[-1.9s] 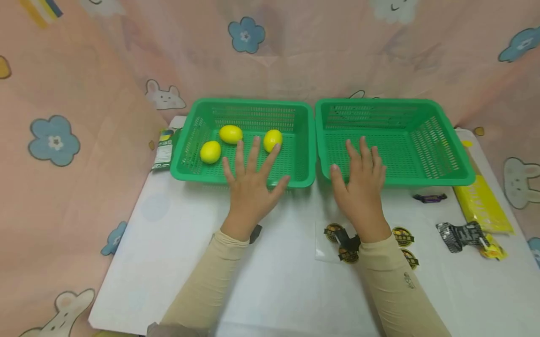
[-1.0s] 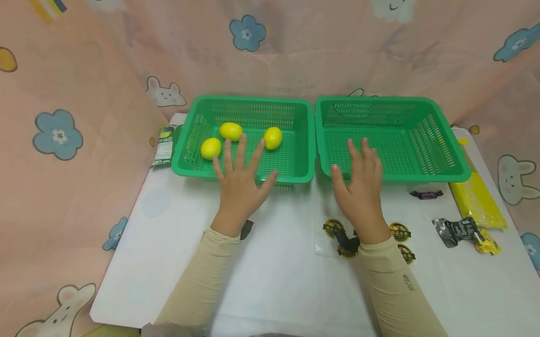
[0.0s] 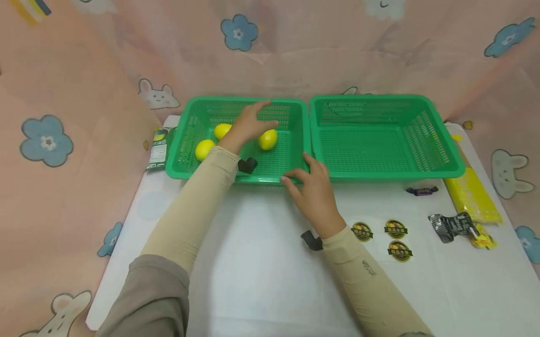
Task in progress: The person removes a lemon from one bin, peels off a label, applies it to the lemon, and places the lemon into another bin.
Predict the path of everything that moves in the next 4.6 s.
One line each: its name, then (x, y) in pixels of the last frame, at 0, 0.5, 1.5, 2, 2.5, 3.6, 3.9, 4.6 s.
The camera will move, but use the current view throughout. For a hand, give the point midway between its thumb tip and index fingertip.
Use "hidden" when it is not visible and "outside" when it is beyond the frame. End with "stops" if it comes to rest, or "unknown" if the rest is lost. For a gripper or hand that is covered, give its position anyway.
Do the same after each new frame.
yellow lemon: (267, 139) (269, 138) (275, 199) (283, 218) (284, 218) stops
round black and gold sticker: (330, 227) (330, 227) (330, 227) (330, 227) (330, 227) (336, 229) (339, 230) (318, 221)
left hand: (276, 112) (276, 133) (282, 192) (290, 215) (326, 238) (336, 224) (337, 223) (296, 214)
right hand: (285, 179) (286, 179) (287, 178) (286, 178) (335, 168) (352, 232) (353, 233) (333, 224)

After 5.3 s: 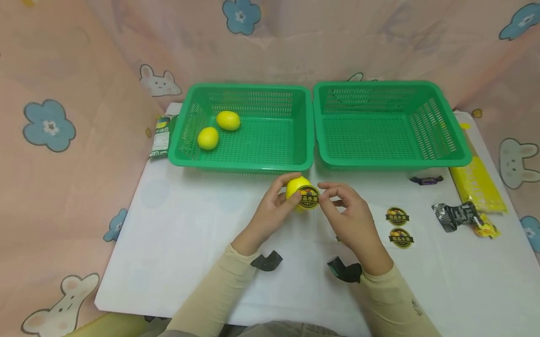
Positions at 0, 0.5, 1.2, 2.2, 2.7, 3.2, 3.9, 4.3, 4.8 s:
yellow lemon: (299, 192) (299, 193) (307, 193) (307, 192) (301, 194) (296, 181) (337, 133) (357, 127) (368, 127)
round black and gold sticker: (308, 197) (301, 193) (308, 192) (310, 193) (302, 190) (296, 177) (343, 128) (366, 122) (384, 126)
left hand: (303, 184) (299, 179) (305, 181) (302, 180) (300, 181) (291, 173) (337, 126) (364, 118) (368, 116)
right hand: (322, 199) (323, 195) (304, 187) (305, 183) (306, 180) (325, 168) (381, 158) stops

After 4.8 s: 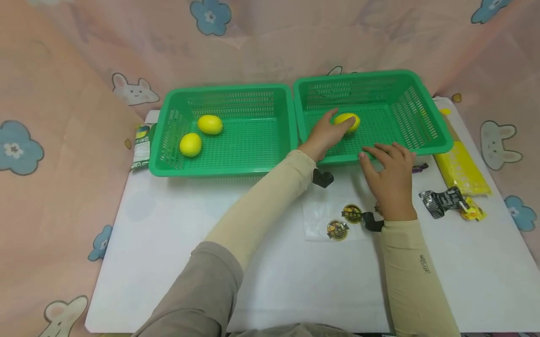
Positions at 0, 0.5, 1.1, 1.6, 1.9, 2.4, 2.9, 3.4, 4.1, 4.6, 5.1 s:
yellow lemon: (347, 123) (383, 136) stops
yellow lemon: (191, 144) (191, 144) (191, 144) (191, 144) (191, 144) (196, 144) (218, 140) (261, 211) (271, 214) stops
round black and gold sticker: (360, 123) (388, 130) stops
left hand: (349, 110) (338, 149) (262, 192) (227, 157) (196, 124) (203, 139) (221, 141) (269, 209) (333, 222) (336, 219) (339, 221)
right hand: (365, 152) (366, 151) (316, 146) (271, 167) (272, 168) (273, 168) (272, 168) (274, 167) (355, 204) (351, 226) (354, 228)

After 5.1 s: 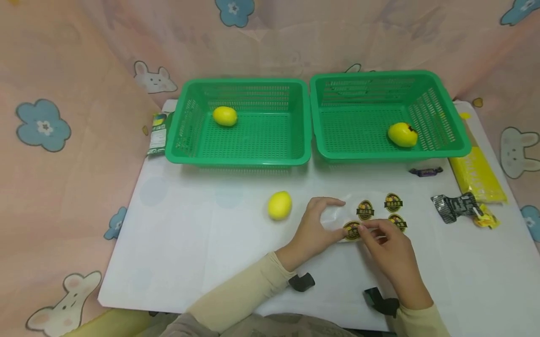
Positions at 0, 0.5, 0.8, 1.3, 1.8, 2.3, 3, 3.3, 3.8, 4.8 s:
yellow lemon: (279, 205) (282, 209) (274, 215) (290, 187) (292, 186) (292, 186) (293, 186) (296, 188) (302, 194) (301, 194)
round black and gold sticker: (353, 231) (353, 227) (347, 226) (305, 199) (300, 192) (297, 188) (297, 186) (298, 189) stops
left hand: (348, 218) (307, 210) (283, 215) (288, 182) (290, 179) (288, 177) (294, 180) (292, 177) (295, 184) (300, 188)
right hand: (363, 226) (366, 225) (357, 223) (318, 199) (311, 190) (309, 185) (295, 179) (302, 182) (293, 193) (301, 183)

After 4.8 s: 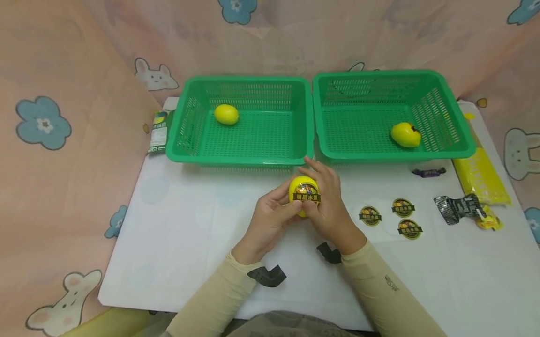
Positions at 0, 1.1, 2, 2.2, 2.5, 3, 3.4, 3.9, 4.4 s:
yellow lemon: (304, 195) (329, 141) (344, 123) stops
round black and gold sticker: (306, 195) (339, 136) (343, 117) (344, 113) stops
left hand: (302, 189) (331, 130) (368, 117) (359, 135) (317, 169) (262, 164) (234, 93) (246, 108) (240, 111)
right hand: (304, 184) (378, 154) (378, 154) (380, 153) (366, 135) (286, 159) stops

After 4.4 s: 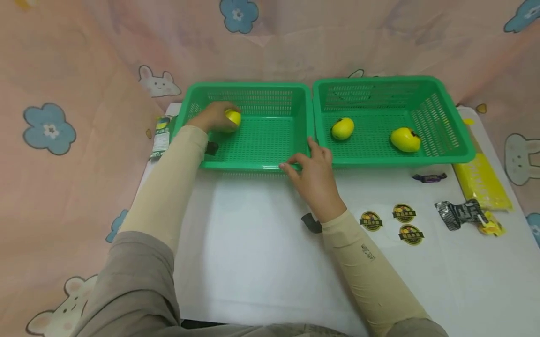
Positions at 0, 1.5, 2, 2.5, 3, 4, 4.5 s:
yellow lemon: (231, 119) (279, 210) (279, 210) (279, 210) (284, 204) (297, 189) (296, 187)
round black and gold sticker: (370, 221) (370, 221) (367, 225) (361, 226) (371, 220) (308, 192) (304, 190)
clear sticker backing sheet: (372, 229) (367, 234) (369, 234) (359, 234) (367, 222) stops
left hand: (240, 116) (357, 224) (365, 228) (365, 225) (319, 204) (305, 190) (297, 182)
right hand: (286, 166) (364, 182) (380, 214) (371, 221) (381, 223) (319, 193) (314, 190)

